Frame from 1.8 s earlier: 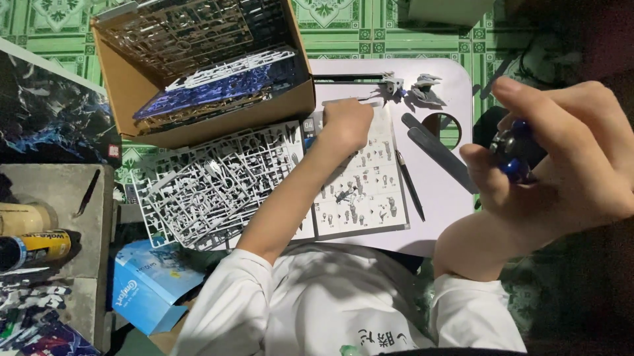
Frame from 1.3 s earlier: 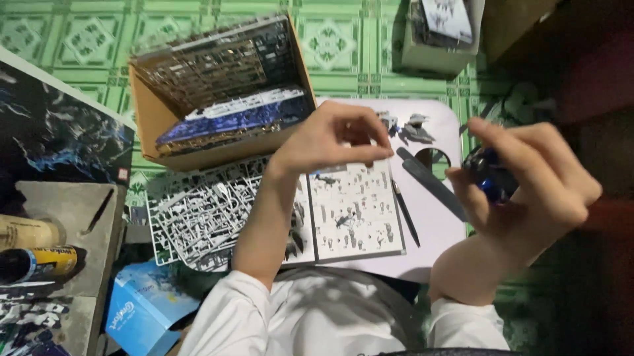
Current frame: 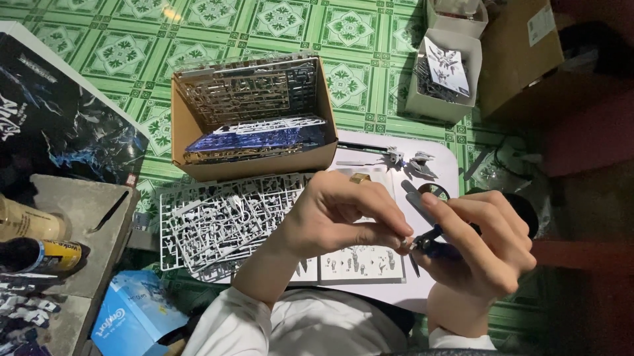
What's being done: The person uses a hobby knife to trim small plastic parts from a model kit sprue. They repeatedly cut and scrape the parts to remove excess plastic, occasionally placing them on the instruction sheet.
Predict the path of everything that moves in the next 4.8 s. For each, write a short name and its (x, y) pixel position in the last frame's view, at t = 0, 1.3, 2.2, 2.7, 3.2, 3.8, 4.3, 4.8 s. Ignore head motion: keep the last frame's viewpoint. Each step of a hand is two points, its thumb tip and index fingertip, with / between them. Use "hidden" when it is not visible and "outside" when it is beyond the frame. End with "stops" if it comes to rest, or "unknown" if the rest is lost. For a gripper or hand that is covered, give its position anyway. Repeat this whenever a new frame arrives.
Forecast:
blue-handled nippers: (437, 246) (437, 239) (458, 245) (468, 250) (474, 245) (550, 216) (545, 204) (526, 190)
small white plastic part: (409, 243) (412, 237) (414, 231) (427, 224) (426, 226) hidden hidden hidden
left hand: (392, 246)/(405, 229) (396, 236)/(409, 224) (405, 235)/(416, 222) (417, 233)/(424, 217) (423, 236)/(425, 217) (398, 195)/(402, 191) (362, 211)/(358, 216) (369, 195)/(368, 199)
right hand: (408, 245)/(430, 195) (411, 235)/(437, 194) (429, 236)/(442, 204) (429, 228)/(436, 216) (435, 225)/(434, 218) (507, 200)/(515, 193) (506, 183)/(507, 170) (497, 170)/(496, 159)

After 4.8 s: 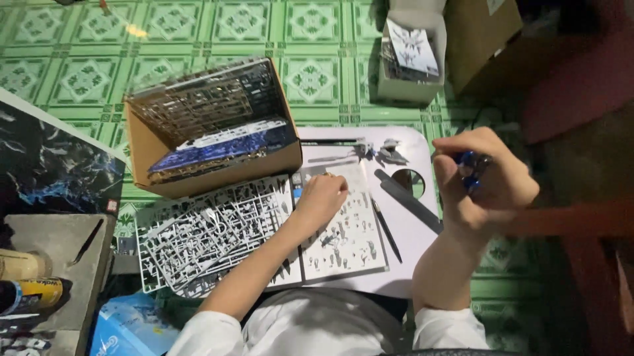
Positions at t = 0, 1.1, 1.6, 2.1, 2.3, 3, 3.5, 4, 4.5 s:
blue-handled nippers: (471, 170) (402, 217) (400, 221) (395, 221) (394, 221) (394, 222) (392, 222) (399, 223) (391, 220)
left hand: (345, 190)/(346, 193) (364, 233)/(362, 214) (357, 242)/(360, 218) (357, 236)/(358, 215) stops
right hand: (440, 154)/(441, 143) (375, 189)/(375, 176) (374, 199)/(386, 174) (372, 210)/(389, 173) (373, 204)/(389, 174) (374, 205)/(388, 173) (374, 201)/(386, 174) (376, 207)/(393, 172) (372, 203)/(387, 174)

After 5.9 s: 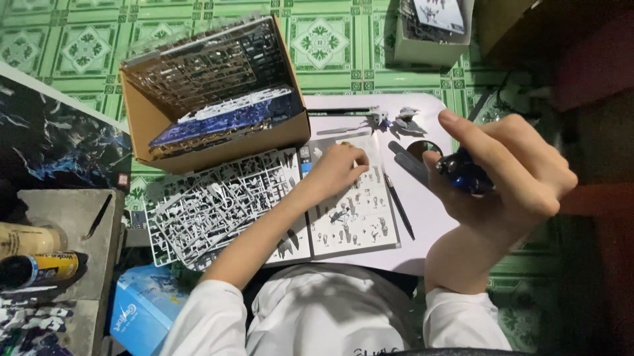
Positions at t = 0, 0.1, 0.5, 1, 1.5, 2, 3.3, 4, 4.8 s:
blue-handled nippers: (464, 172) (466, 172) (390, 246) (350, 235) (350, 262) hidden (337, 159) (353, 165) (353, 165)
small white plastic part: hidden hidden (382, 175) (377, 186) (386, 199) (383, 200) (281, 205) (177, 265) hidden
left hand: (368, 166)/(366, 168) (373, 158)/(375, 153) (372, 192)/(377, 164) (371, 201)/(371, 184) (371, 216)/(371, 201) (369, 213)/(370, 199) (279, 210)/(259, 199) (184, 270)/(157, 267) (105, 253)/(82, 217)
right hand: (434, 145)/(447, 115) (433, 144)/(450, 114) (405, 177)/(423, 136) (394, 178)/(408, 142) (396, 200)/(399, 189) (389, 204)/(393, 186) (364, 164)/(357, 149) (283, 251)/(285, 248) (310, 212)/(301, 210)

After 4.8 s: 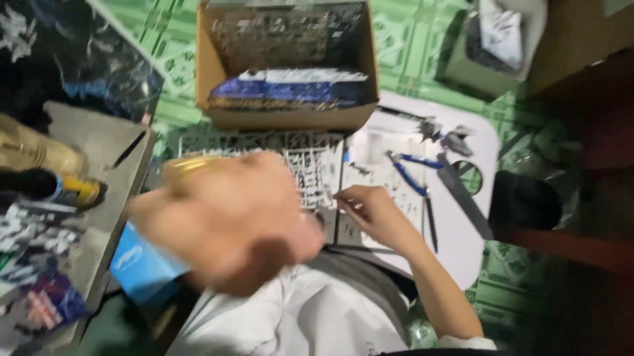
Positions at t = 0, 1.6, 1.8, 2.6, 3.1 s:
black hobby knife: (431, 222) (431, 222) (431, 222) (590, 289) (519, 253)
small white plastic part: hidden hidden hidden (482, 215) (500, 225)
left hand: (232, 198)/(196, 155) (253, 232)/(196, 249) (281, 254)/(298, 271) (463, 218)/(475, 212) (491, 232)/(494, 219)
right hand: (348, 204)/(339, 200) (376, 238)/(367, 239) (432, 202)/(440, 205) (594, 297)/(581, 271) (578, 284)/(530, 239)

